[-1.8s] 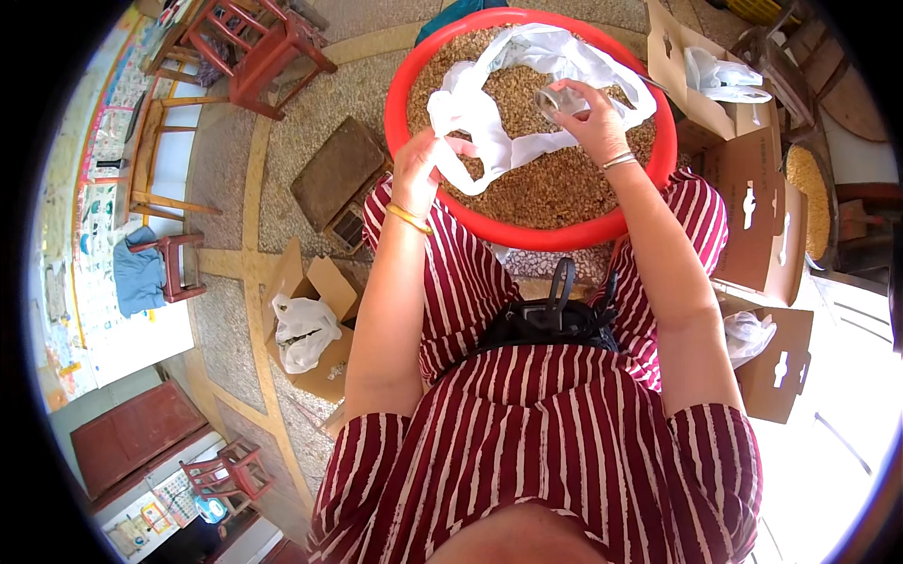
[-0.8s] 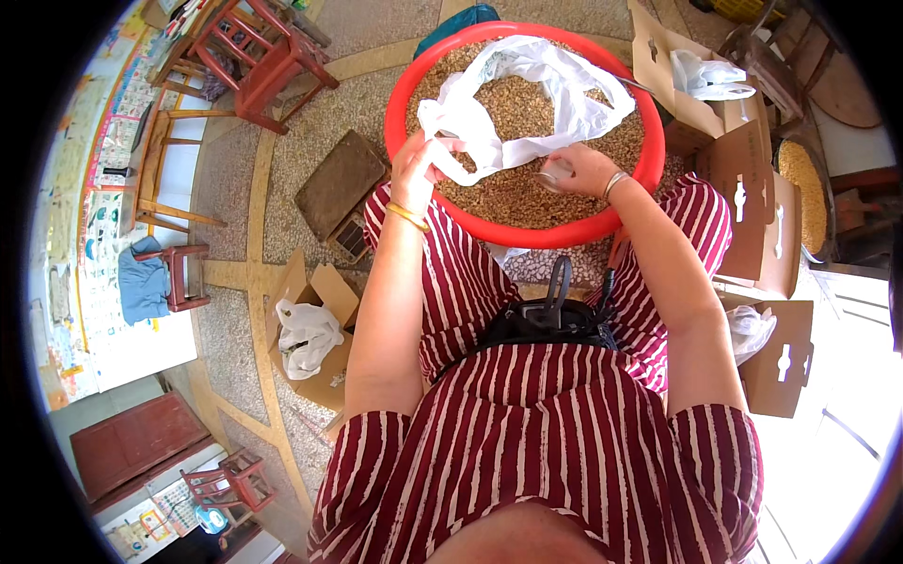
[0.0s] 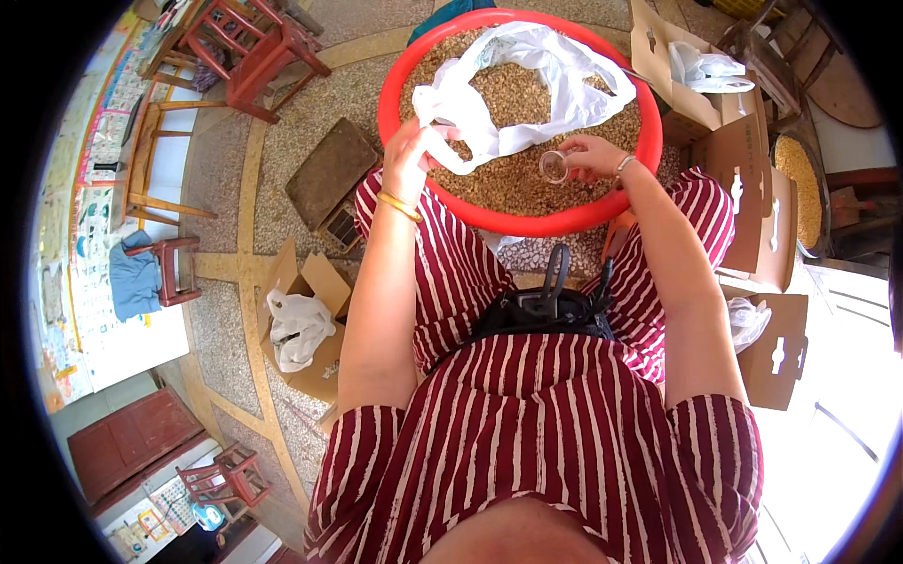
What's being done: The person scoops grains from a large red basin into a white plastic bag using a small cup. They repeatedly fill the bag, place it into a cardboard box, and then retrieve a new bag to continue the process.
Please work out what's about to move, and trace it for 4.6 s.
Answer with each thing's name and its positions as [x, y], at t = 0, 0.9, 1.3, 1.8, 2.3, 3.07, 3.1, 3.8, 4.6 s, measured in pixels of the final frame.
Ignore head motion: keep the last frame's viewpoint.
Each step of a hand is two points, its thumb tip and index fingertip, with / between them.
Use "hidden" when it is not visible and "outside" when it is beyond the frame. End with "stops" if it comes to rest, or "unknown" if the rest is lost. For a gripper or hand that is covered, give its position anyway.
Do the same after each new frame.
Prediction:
small clear cup: [556, 166] [536, 83] [535, 161] [549, 181] [546, 106] [530, 122] [529, 136] [535, 184] [535, 91]
left hand: [424, 127]/[442, 107] [436, 131]/[465, 115] [433, 126]/[449, 104] [431, 125]/[446, 104] [431, 126]/[451, 107] [428, 124]/[447, 104] [427, 124]/[446, 104] [429, 127]/[444, 107] [432, 131]/[456, 111]
right hand: [563, 163]/[561, 152] [549, 104]/[533, 74] [547, 160]/[536, 143] [548, 189]/[540, 170] [549, 116]/[550, 88] [544, 131]/[537, 109] [543, 138]/[534, 118] [540, 186]/[533, 173] [543, 112]/[534, 83]

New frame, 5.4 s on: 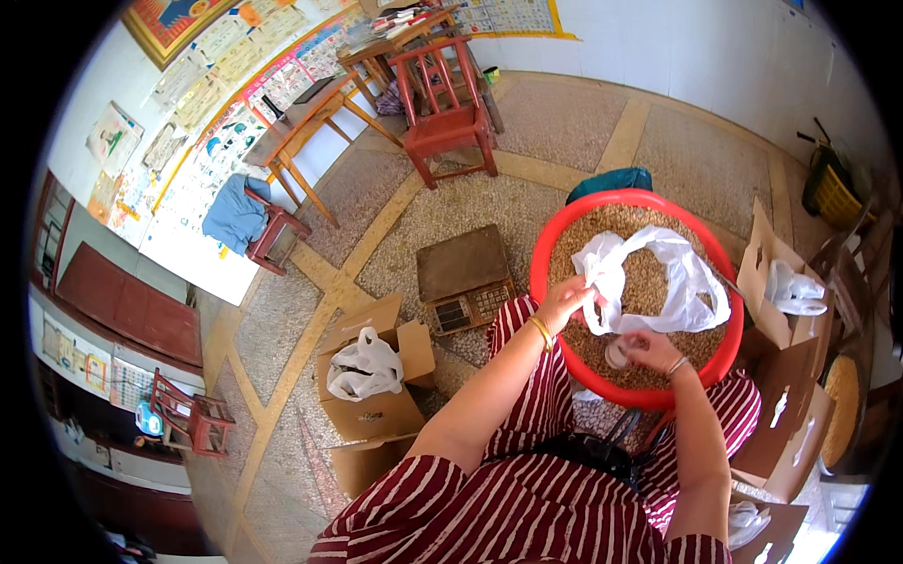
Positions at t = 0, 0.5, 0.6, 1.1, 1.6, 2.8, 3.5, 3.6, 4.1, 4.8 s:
small clear cup: [619, 354] [622, 354] [622, 355] [642, 346] [664, 293] [666, 349] [658, 344] [660, 337] [637, 359] [669, 294]
left hand: [589, 287]/[601, 284] [592, 287]/[604, 276] [592, 287]/[606, 276] [590, 292]/[602, 281] [588, 287]/[603, 281] [574, 296]/[587, 294] [567, 287]/[590, 284] stops
right hand: [627, 355]/[626, 338] [620, 365]/[620, 348] [621, 366]/[621, 346] [654, 341]/[649, 335] [660, 303]/[672, 282] [661, 354]/[665, 344] [660, 352]/[663, 335] [660, 348]/[664, 331] [641, 358]/[643, 349] [663, 307]/[684, 283]

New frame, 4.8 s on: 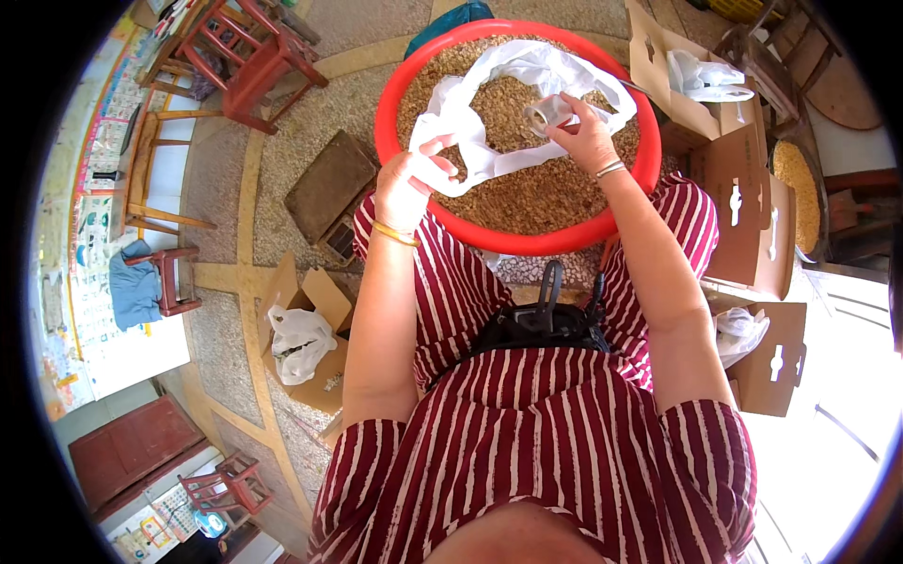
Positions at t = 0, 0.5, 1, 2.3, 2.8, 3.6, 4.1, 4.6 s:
small clear cup: [547, 114] [538, 112] [523, 158] [535, 133] [531, 105] [581, 163] [599, 86] [576, 86]
left hand: [405, 157]/[437, 142] [411, 156]/[444, 150] [407, 155]/[436, 135] [407, 153]/[439, 134] [412, 155]/[442, 142] [393, 158]/[421, 143] [386, 166]/[417, 139] [378, 171]/[415, 142]
right hand: [546, 131]/[562, 97] [547, 134]/[544, 95] [535, 167]/[529, 138] [546, 135]/[547, 114] [543, 128]/[532, 98] [581, 168]/[584, 148] [594, 100]/[605, 73] [586, 92]/[575, 70]

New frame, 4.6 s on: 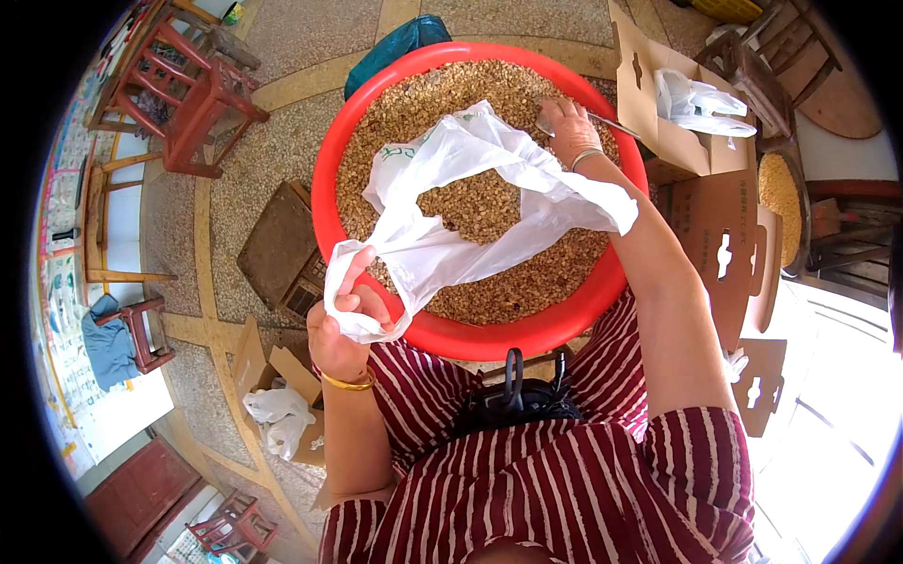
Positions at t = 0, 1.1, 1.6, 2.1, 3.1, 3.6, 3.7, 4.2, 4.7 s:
white plastic bag: [474, 207] [479, 210] [476, 218] [476, 215] [482, 212] [478, 231] [472, 241] [469, 232] [467, 233]
small clear cup: [547, 121] [529, 240] [521, 245] [566, 170] [523, 253] [512, 256] [518, 253] [545, 232] [535, 246]
left hand: [319, 326]/[355, 265] [331, 273]/[354, 232] [341, 277]/[361, 233] [339, 287]/[357, 231] [350, 265]/[370, 238] [350, 306]/[376, 280] [343, 311]/[374, 292] [347, 295]/[373, 270] [342, 295]/[366, 281]
right hand: [559, 128]/[546, 101] [539, 251]/[521, 225] [529, 252]/[516, 240] [565, 164]/[564, 152] [534, 263]/[517, 245] [522, 266]/[511, 254] [526, 265]/[518, 243] [545, 246]/[548, 214] [539, 250]/[545, 227]

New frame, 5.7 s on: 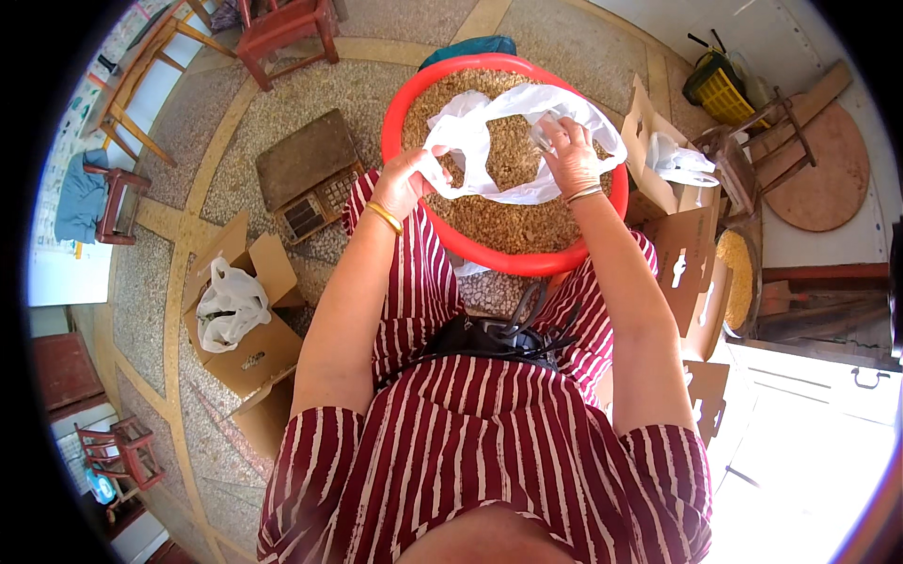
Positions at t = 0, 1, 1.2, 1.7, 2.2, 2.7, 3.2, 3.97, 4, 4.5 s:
small clear cup: [546, 133] [538, 216] [539, 217] [549, 166] [551, 136] [544, 218] [538, 220] [552, 143] [550, 142] [555, 152]
right hand: [551, 154]/[546, 125] [536, 225]/[541, 202] [544, 214]/[548, 208] [554, 174]/[563, 157] [551, 154]/[551, 127] [548, 220]/[550, 203] [534, 228]/[538, 213] [549, 164]/[557, 136] [548, 162]/[554, 133] [560, 165]/[572, 143]

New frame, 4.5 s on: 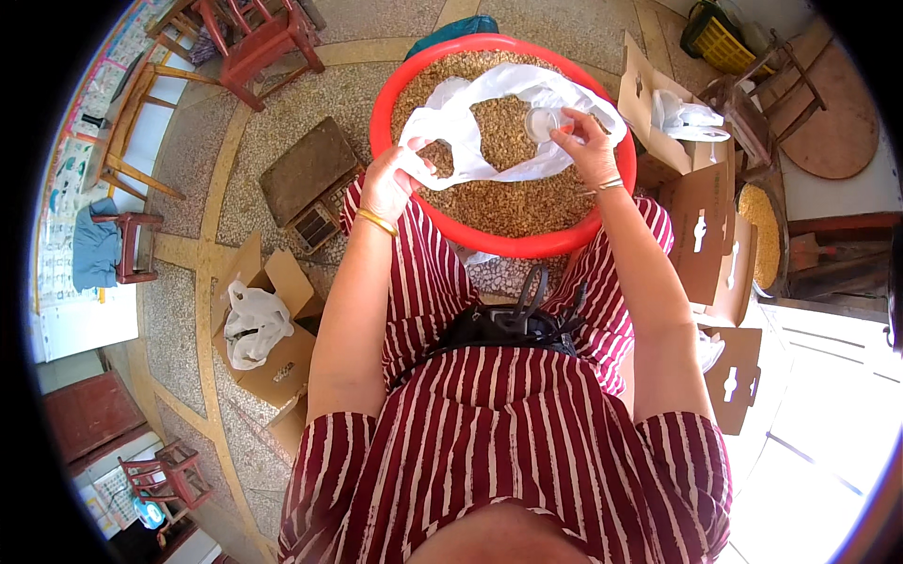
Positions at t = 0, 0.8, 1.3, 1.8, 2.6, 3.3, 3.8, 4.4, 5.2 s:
small clear cup: [545, 124] [543, 196] [546, 165] [534, 101] [547, 180] [546, 192] [530, 110] [532, 187] [542, 197]
right hand: [552, 137]/[561, 112] [538, 203]/[545, 187] [560, 159]/[559, 154] [540, 126]/[533, 100] [547, 184]/[551, 169] [557, 184]/[554, 183] [536, 133]/[535, 105] [541, 191]/[544, 171] [537, 203]/[544, 188]

